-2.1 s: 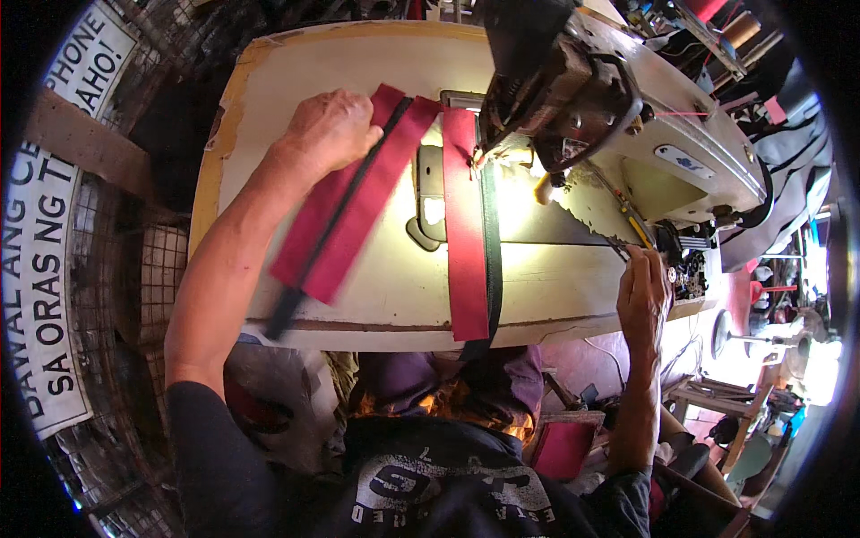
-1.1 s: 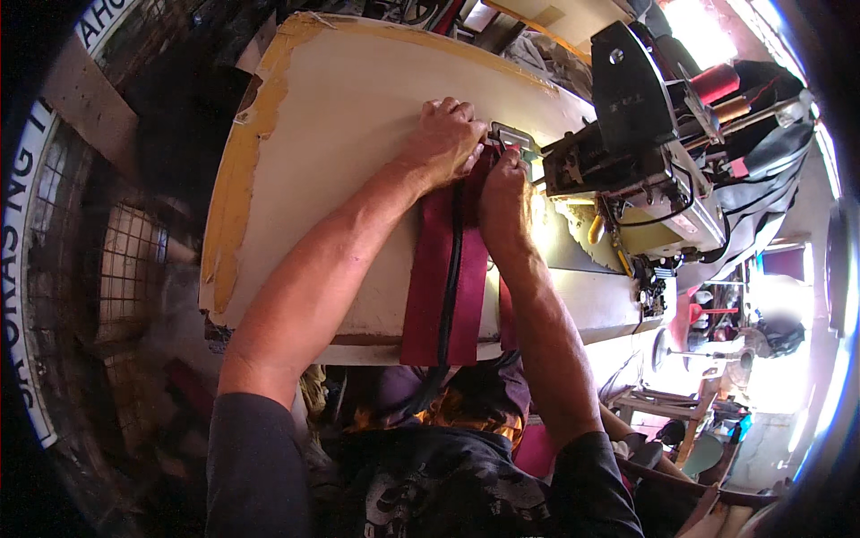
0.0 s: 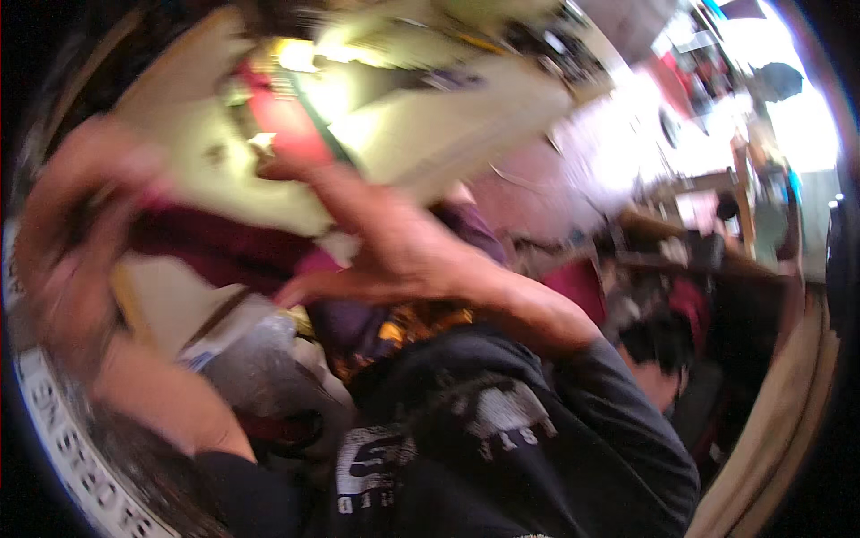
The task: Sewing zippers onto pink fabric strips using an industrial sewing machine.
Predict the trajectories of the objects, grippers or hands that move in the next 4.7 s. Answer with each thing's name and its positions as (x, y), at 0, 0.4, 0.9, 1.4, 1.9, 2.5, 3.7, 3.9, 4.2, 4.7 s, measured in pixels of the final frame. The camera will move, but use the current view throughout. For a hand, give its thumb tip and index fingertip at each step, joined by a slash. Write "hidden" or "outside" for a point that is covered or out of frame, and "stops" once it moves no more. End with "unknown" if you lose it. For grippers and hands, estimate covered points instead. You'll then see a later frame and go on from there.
pink fabric panel with central black zipper: (228, 249) (432, 285) (696, 318) (693, 302) stops
pink fabric strip with black zipper along one edge: (298, 128) (298, 128) (298, 128) (298, 128) (306, 136) (309, 139) (308, 132) (302, 131) (295, 117) (288, 109)
left hand: (148, 180)/(157, 148) (162, 123)/(195, 57) (157, 195)/(158, 176) (203, 220)/(197, 195) (353, 234)/(346, 194) (339, 226)/(343, 200) (342, 187)/(326, 151) (348, 198)/(328, 155) (336, 180)/(315, 134) (330, 180)/(320, 134)
right hand: (312, 291)/(290, 170) (507, 290)/(514, 249) (703, 331)/(703, 326) (675, 286)/(684, 280) (404, 234)/(362, 204) (400, 234)/(367, 213) (408, 244)/(367, 212) (411, 246)/(368, 209) (396, 222)/(352, 184) (389, 207)/(342, 171)

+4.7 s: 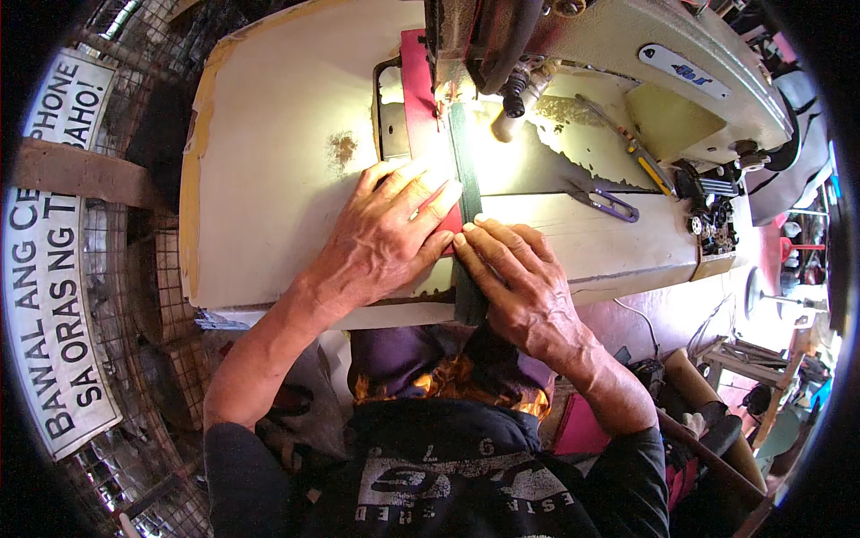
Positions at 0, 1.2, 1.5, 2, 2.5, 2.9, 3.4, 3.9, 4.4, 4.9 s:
pink fabric strip with black zipper along one edge: (438, 134) (433, 112) (434, 111) (433, 112) (434, 112) (433, 111) (434, 112) (433, 112) (430, 110) (425, 83)
left hand: (447, 235)/(460, 186) (435, 201)/(448, 167) (432, 209)/(452, 181) (426, 216)/(452, 195) (428, 217)/(454, 196) (431, 218)/(455, 195) (433, 217)/(455, 196) (431, 215)/(455, 197) (421, 206)/(447, 189) (409, 157)/(435, 140)
right hand: (488, 293)/(464, 236) (485, 271)/(468, 224) (485, 269)/(469, 225) (484, 266)/(467, 224) (484, 267)/(470, 223) (483, 267)/(468, 224) (484, 267)/(470, 223) (487, 269)/(466, 222) (489, 256)/(466, 212) (484, 196)/(456, 161)

